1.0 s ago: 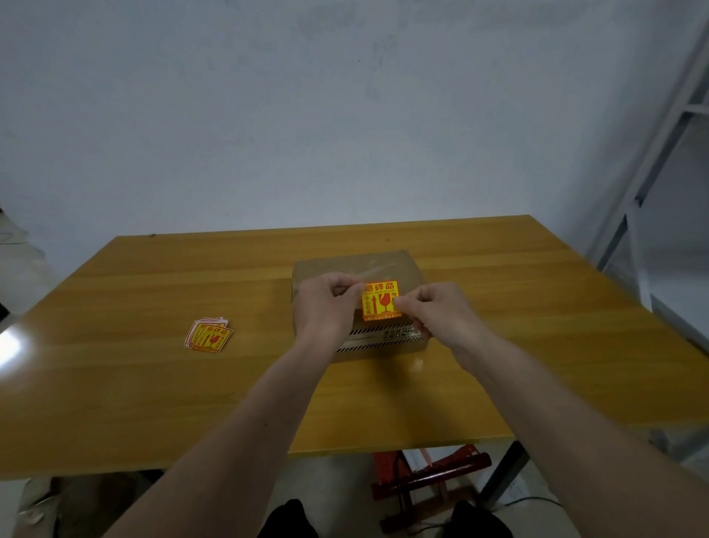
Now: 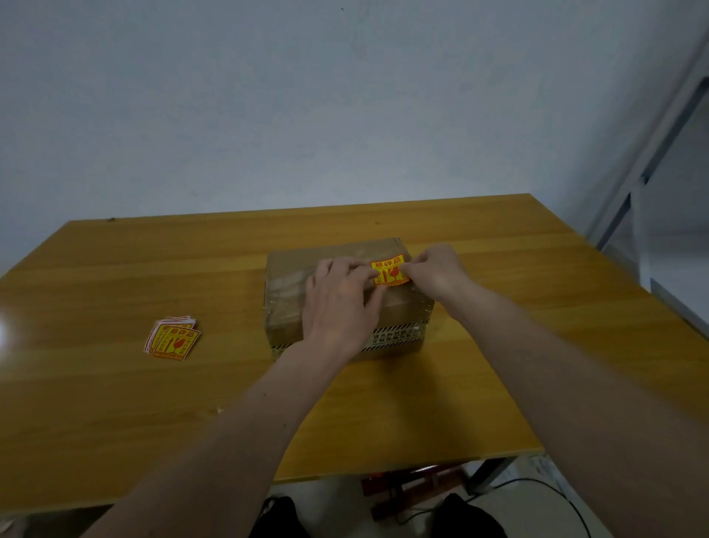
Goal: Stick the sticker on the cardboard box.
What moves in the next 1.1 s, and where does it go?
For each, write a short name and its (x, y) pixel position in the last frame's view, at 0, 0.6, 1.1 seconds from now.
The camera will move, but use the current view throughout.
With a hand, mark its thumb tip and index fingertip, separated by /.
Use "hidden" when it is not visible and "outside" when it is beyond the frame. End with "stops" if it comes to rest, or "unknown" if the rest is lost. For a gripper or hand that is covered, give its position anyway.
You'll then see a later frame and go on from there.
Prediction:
left hand: (381, 283)/(377, 272) (391, 289)/(380, 268) (386, 299)/(389, 292)
right hand: (398, 265)/(405, 277) (393, 269)/(407, 278) (405, 296)/(399, 294)

